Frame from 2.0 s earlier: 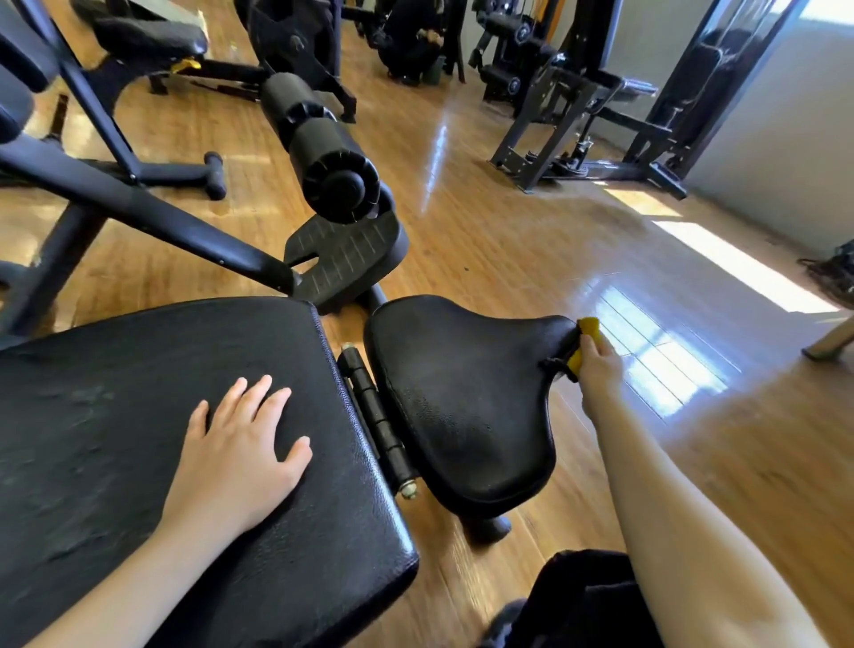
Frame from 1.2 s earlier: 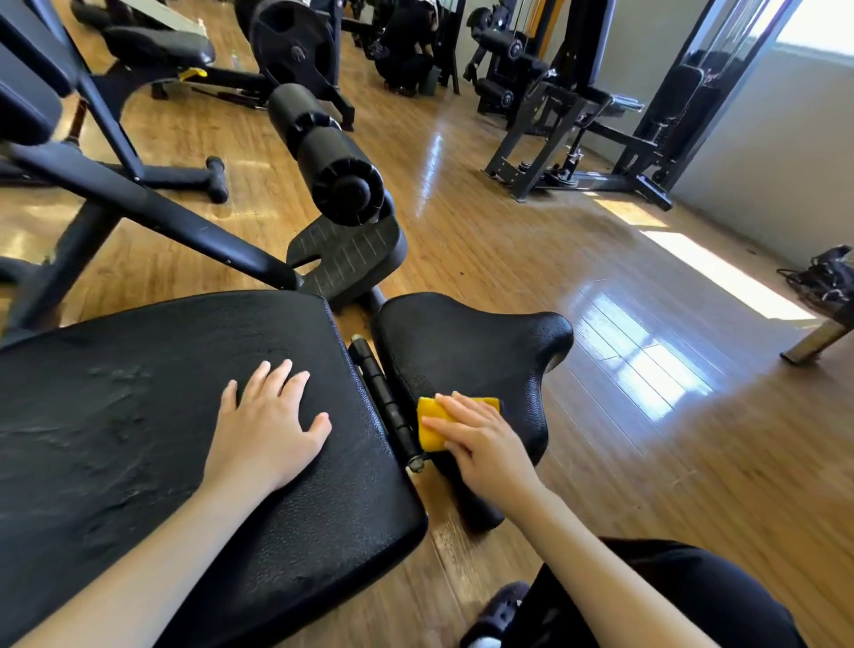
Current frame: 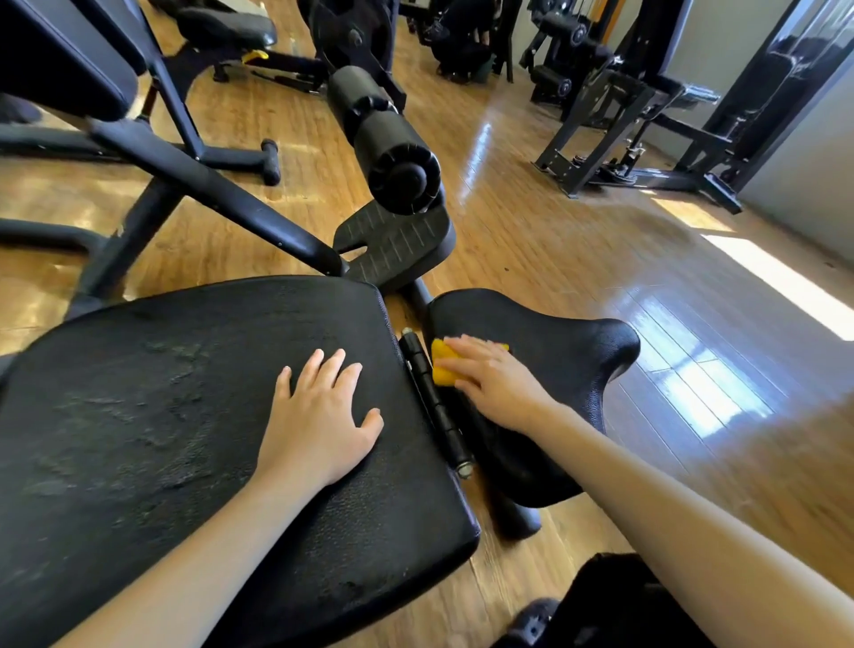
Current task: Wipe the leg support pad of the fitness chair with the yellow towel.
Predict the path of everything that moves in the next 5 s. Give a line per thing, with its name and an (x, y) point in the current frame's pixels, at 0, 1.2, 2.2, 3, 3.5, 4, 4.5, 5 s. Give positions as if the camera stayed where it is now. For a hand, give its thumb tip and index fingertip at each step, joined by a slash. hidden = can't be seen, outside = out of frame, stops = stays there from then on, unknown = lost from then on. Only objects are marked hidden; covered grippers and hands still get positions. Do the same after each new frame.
yellow towel with black trim: (451, 359) (408, 329) (485, 451) (611, 506) (566, 525) (568, 516) (478, 555) (310, 577)
left hand: (379, 396)/(359, 348) (377, 397)/(357, 350) (375, 399)/(358, 354) (374, 399)/(357, 355) (373, 401)/(357, 355) (373, 403)/(358, 358) (318, 481)/(309, 420) outside/(197, 520)
right hand: (453, 377)/(434, 356) (406, 342)/(398, 314) (492, 491)/(459, 469) (624, 489)/(621, 461) (570, 527)/(586, 514) (570, 511)/(576, 498) (479, 548)/(486, 509) (317, 619)/(288, 566)

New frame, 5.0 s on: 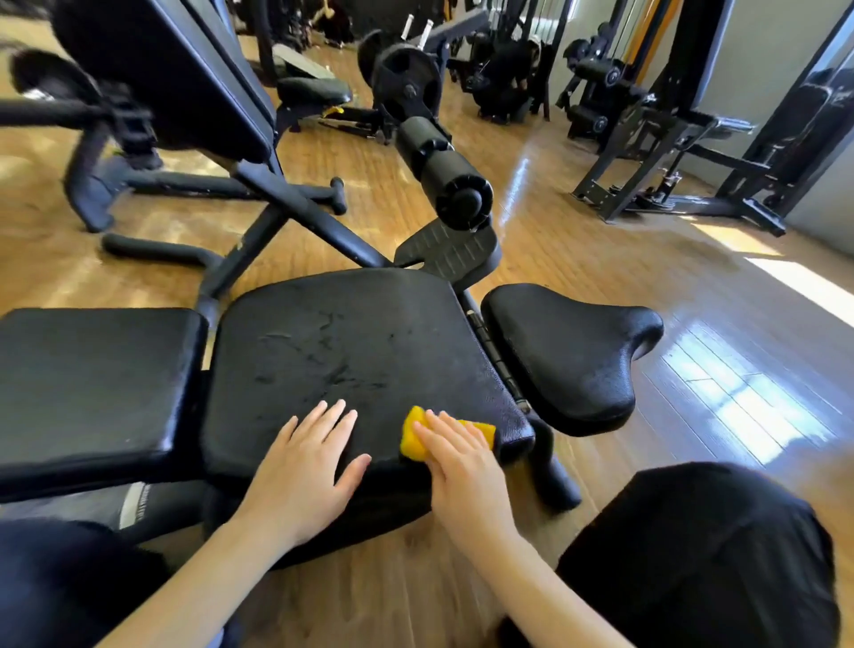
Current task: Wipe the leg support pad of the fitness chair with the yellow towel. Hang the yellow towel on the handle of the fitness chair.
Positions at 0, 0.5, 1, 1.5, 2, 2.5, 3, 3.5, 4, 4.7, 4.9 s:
yellow towel with black trim: (427, 434) (308, 454) (300, 337) (234, 357) (167, 423) (226, 428) (331, 378) (317, 379) (376, 327) hidden hidden
left hand: (365, 456)/(356, 398) (303, 497)/(275, 406) (276, 472)/(242, 444) (203, 468)/(75, 423) (191, 484)/(45, 445) (162, 433)/(62, 421) (283, 431)/(250, 420) (281, 432)/(246, 408) (86, 330)/(92, 339) outside unknown
right hand: (432, 458)/(413, 428) (330, 469)/(292, 449) (304, 347)/(291, 325) (241, 357)/(216, 336) (177, 410)/(133, 405) (245, 425)/(203, 417) (327, 392)/(314, 347) (330, 399)/(310, 364) (371, 323)/(359, 315) unknown

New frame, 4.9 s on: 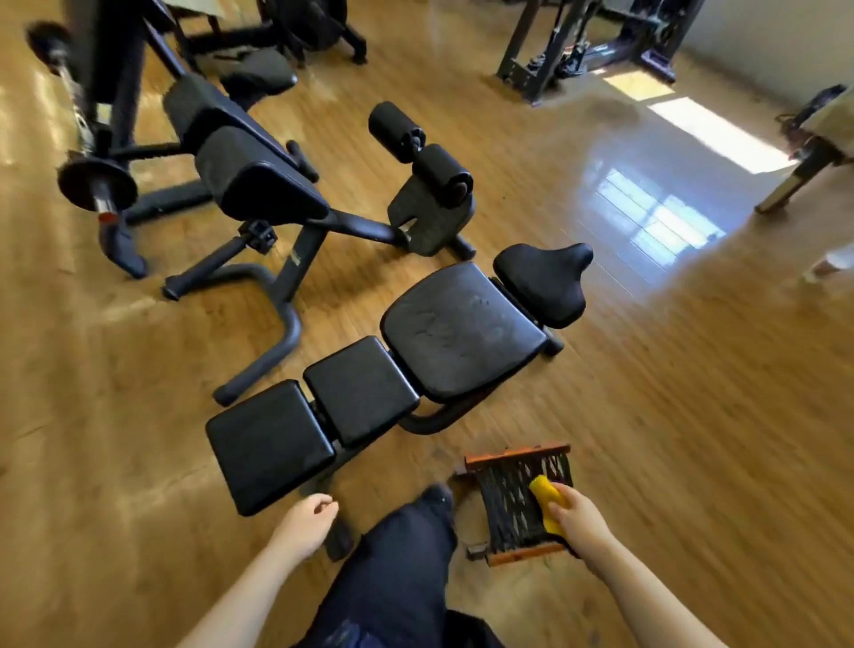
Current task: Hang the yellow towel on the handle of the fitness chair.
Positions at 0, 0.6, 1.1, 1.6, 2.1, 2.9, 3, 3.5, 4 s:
yellow towel with black trim: (548, 502) (396, 560) (138, 445) (132, 273) (51, 129) (56, 104) (57, 98) (42, 74) (173, 224)
left hand: (334, 499)/(333, 497) (134, 616)/(146, 615) outside outside (47, 102)/(81, 119) (61, 97)/(89, 79) (64, 99)/(90, 83) outside/(67, 94) (154, 214)/(179, 208)
right hand: (550, 501)/(548, 483) (394, 560)/(403, 538) (135, 437)/(153, 424) (128, 267)/(146, 260) (54, 113)/(94, 106) (76, 95)/(63, 74) (70, 85)/(50, 61) (79, 60)/(57, 44) (178, 226)/(205, 228)

